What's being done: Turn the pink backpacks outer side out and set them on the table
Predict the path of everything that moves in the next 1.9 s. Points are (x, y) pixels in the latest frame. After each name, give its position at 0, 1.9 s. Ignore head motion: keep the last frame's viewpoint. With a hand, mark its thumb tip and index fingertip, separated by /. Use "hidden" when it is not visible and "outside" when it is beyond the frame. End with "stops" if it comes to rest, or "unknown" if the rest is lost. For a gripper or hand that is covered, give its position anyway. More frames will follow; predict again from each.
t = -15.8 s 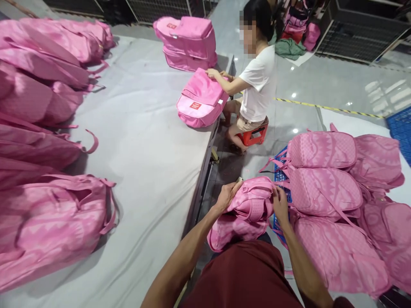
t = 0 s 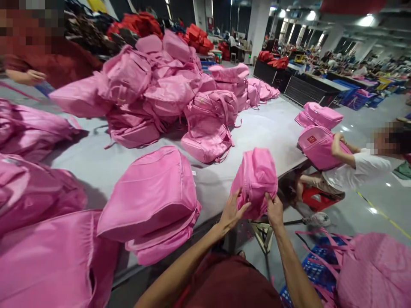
inside-out pink backpack: (256, 182) (260, 210)
left hand: (246, 203)/(241, 190) (254, 232)/(257, 235)
right hand: (267, 194)/(264, 194) (285, 215)/(289, 204)

